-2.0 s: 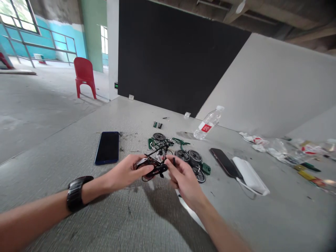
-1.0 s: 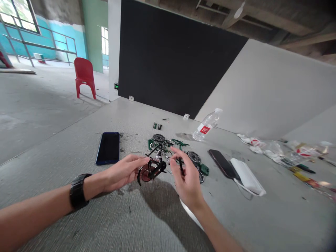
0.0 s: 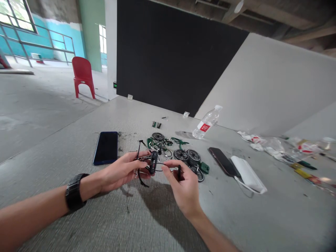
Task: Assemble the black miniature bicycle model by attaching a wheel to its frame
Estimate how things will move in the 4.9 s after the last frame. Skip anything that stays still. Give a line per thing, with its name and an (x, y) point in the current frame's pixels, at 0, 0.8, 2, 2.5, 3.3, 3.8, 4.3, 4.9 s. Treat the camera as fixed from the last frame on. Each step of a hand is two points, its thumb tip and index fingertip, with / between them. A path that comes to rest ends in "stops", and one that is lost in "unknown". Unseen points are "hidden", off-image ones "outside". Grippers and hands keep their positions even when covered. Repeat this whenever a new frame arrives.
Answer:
black miniature bicycle frame: (147, 162) (143, 158) (148, 165) (147, 167) (145, 173) (144, 175) (142, 171) (134, 154)
small black screwdriver: (179, 172) (158, 167) hidden hidden hidden hidden hidden (157, 168)
left hand: (149, 162)/(153, 153) (147, 158)/(149, 156) (154, 169)/(159, 160) (153, 176)/(157, 160) (155, 183)/(154, 171) (153, 184)/(154, 175) (153, 180)/(153, 170) (145, 151)/(144, 152)
right hand: (164, 166)/(164, 165) (161, 169)/(155, 165) (162, 164)/(160, 160) (163, 169)/(160, 167) (160, 174)/(156, 176) (157, 178)/(155, 176) (155, 178)/(155, 176) (175, 157)/(170, 156)

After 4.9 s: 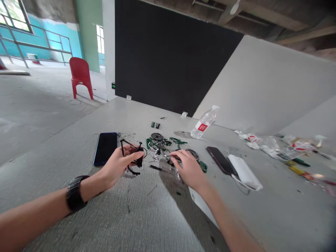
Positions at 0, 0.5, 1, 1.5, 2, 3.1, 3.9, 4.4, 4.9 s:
black miniature bicycle frame: (134, 155) (134, 155) (134, 155) (128, 149) (128, 148) (128, 148) (129, 149) stops
black spoked miniature wheel: (180, 154) (181, 154) (183, 156) (141, 176) stops
left hand: (145, 152)/(143, 152) (144, 152)/(144, 152) (145, 152)/(144, 154) (137, 143)/(135, 144) (138, 145)/(136, 145) (138, 143)/(136, 144) (140, 146)/(136, 145) stops
right hand: (174, 157)/(169, 156) (180, 157)/(179, 147) (180, 156)/(183, 153) (147, 182)/(140, 180) (169, 156)/(167, 156) (160, 161)/(156, 158) (192, 153)/(189, 150) (197, 170)/(196, 166) (171, 170)/(173, 167)

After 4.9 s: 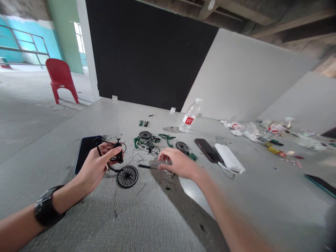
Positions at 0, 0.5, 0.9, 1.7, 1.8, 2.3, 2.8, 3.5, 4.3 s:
black miniature bicycle frame: (111, 153) (110, 152) (110, 152) (109, 150) (109, 151) (109, 150) (108, 149) (117, 160) (119, 161)
black spoked miniature wheel: (128, 176) (128, 176) (128, 176) (128, 176) (128, 176) (127, 176) (127, 177) (141, 159) (139, 159)
left hand: (122, 147)/(120, 145) (121, 146)/(119, 146) (121, 145)/(118, 145) (119, 144)/(118, 144) (119, 144)/(118, 144) (120, 144)/(118, 145) (119, 143)/(117, 145) (129, 155)/(129, 154) (131, 157)/(131, 156)
right hand: (159, 166)/(161, 163) (165, 160)/(163, 161) (162, 162)/(162, 164) (149, 160)/(145, 161) (138, 169)/(133, 171) (129, 177)/(126, 176) (126, 180)/(125, 167) (138, 157)/(139, 147) (136, 158)/(138, 147)

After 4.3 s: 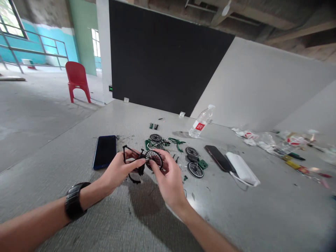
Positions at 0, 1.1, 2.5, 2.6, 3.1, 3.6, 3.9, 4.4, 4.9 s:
black miniature bicycle frame: (135, 162) (136, 159) (134, 155) (132, 153) (130, 150) (130, 151) (130, 151) (126, 148) (124, 145)
black spoked miniature wheel: (153, 161) (145, 168) (144, 166) (142, 163) (139, 161) (139, 161) (138, 162) (135, 156) (135, 153)
left hand: (147, 159)/(145, 158) (143, 155)/(144, 156) (147, 160)/(148, 159) (145, 158)/(145, 158) (143, 154)/(141, 157) (142, 154)/(140, 156) (142, 154)/(139, 155) (138, 149)/(134, 149) (137, 147)/(133, 146)
right hand: (151, 160)/(152, 150) (146, 167)/(146, 161) (148, 167)/(148, 152) (156, 161)/(153, 151) (151, 188)/(150, 190) (181, 178)/(181, 181) (183, 165)/(181, 165) (178, 160)/(175, 161) (157, 163)/(160, 166)

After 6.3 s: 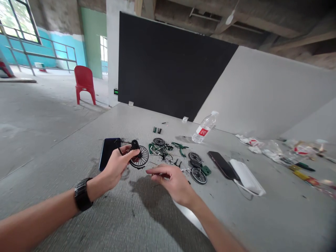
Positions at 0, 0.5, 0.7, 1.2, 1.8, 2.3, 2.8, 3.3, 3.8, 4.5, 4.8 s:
black miniature bicycle frame: (130, 148) (130, 148) (130, 149) (133, 151) (132, 152) (131, 151) (133, 152) (125, 142) (125, 142) (128, 144) (129, 145)
black spoked miniature wheel: (139, 156) (140, 157) (140, 158) (144, 161) (143, 161) (143, 160) (146, 160) (137, 147) (137, 149) (138, 151) (140, 152)
left hand: (141, 150)/(138, 149) (142, 150)/(139, 150) (143, 151)/(139, 150) (146, 154)/(142, 155) (145, 154)/(143, 155) (145, 153)/(142, 154) (146, 153)/(142, 157) (136, 141)/(134, 145) (137, 142)/(135, 145) (138, 145)/(137, 147) (140, 146)/(138, 149)
right hand: (151, 174)/(146, 173) (147, 177)/(143, 178) (146, 177)/(143, 179) (140, 175)/(135, 173) (141, 176)/(134, 176) (143, 180)/(131, 173) (138, 177)/(133, 172) (151, 163)/(148, 161) (146, 165)/(148, 166) (144, 172)/(140, 169) (140, 174)/(136, 172)

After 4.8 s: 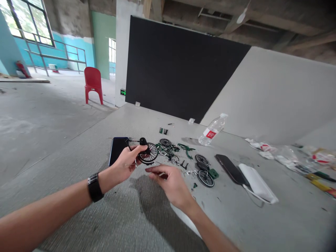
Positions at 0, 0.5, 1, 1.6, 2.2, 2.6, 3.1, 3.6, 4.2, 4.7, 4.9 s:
black miniature bicycle frame: (138, 145) (140, 147) (143, 149) stops
black spoked miniature wheel: (148, 153) (151, 155) (152, 159) (154, 162) stops
left hand: (149, 146)/(146, 149) (151, 149)/(148, 153) (153, 152)/(151, 156) (156, 156)/(153, 157) (157, 157)/(155, 158) (156, 156)/(154, 159) (157, 158)/(154, 158) (158, 158)/(155, 158) (157, 157)/(154, 158) stops
right hand: (149, 173)/(145, 172) (144, 174)/(145, 174) (143, 175)/(149, 163) (144, 176)/(155, 163) (146, 177)/(155, 166) (146, 177)/(155, 166) (146, 176)/(156, 164) (146, 176)/(158, 163) (147, 176)/(163, 155) (149, 174)/(167, 156) (149, 174)/(166, 159)

